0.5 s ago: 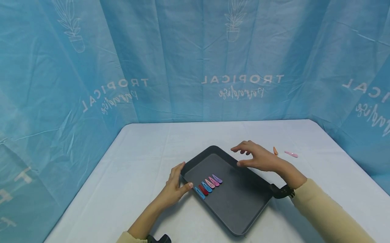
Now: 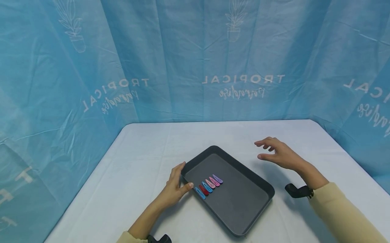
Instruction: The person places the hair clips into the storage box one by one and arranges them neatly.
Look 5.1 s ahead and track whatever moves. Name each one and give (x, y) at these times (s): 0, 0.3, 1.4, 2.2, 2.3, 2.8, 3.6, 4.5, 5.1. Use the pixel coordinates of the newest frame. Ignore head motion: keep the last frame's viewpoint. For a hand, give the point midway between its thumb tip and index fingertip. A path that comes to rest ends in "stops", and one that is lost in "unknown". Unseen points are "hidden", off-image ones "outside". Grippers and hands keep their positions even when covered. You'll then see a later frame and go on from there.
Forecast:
orange hair clip: (276, 151) (276, 151) (276, 151) (276, 152) (276, 152) (276, 152) (275, 148) (262, 144) (247, 147)
right hand: (251, 151) (260, 148) (272, 149) (270, 151) (270, 151) (270, 151) (268, 148) (256, 144) (241, 147)

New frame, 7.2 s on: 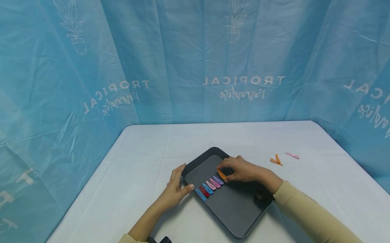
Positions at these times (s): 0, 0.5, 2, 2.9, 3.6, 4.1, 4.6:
right hand: (216, 174) (216, 177) (216, 178) (220, 163) (241, 148) (259, 148) (270, 153)

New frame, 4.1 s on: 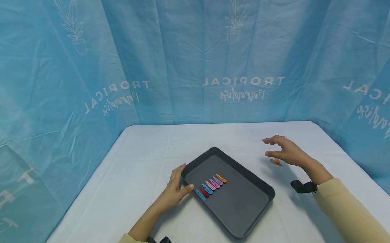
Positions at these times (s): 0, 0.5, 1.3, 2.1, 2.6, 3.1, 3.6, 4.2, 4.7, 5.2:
orange hair clip: (278, 161) (278, 161) (277, 158) (277, 158) (277, 159) (278, 158) (274, 153) (260, 150) (245, 151) (232, 158)
right hand: (259, 148) (270, 153) (271, 158) (270, 159) (271, 159) (271, 158) (268, 154) (254, 151) (239, 153) (227, 158)

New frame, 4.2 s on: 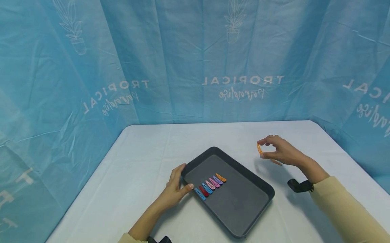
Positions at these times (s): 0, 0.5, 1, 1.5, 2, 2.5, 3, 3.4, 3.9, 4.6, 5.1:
orange hair clip: (260, 149) (244, 151) (232, 157) (227, 165) (225, 171) (224, 174) stops
right hand: (254, 150) (239, 152) (226, 157) (222, 165) (219, 171) (219, 174) (218, 176) (219, 175) (218, 175) (224, 162) (242, 157)

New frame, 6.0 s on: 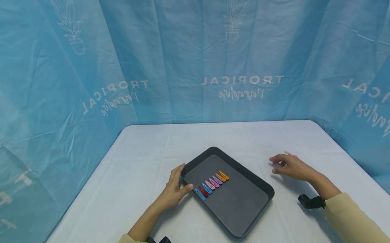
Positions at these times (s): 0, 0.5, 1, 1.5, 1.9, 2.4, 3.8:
orange hair clip: (275, 162) (275, 162) (275, 162) (275, 161) (274, 160) (275, 160) (243, 152)
right hand: (265, 166) (271, 166) (268, 161) (269, 160) (268, 161) (268, 160) (236, 153)

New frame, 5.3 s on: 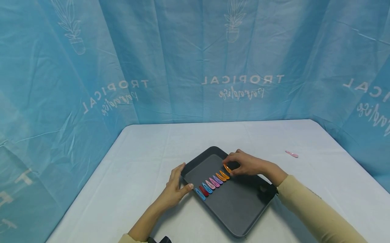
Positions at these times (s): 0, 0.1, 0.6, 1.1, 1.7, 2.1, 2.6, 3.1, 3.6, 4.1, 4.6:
right hand: (222, 168) (221, 169) (221, 173) (221, 173) (221, 172) (225, 161) (242, 145) (264, 141) (278, 146) (284, 153) (284, 156)

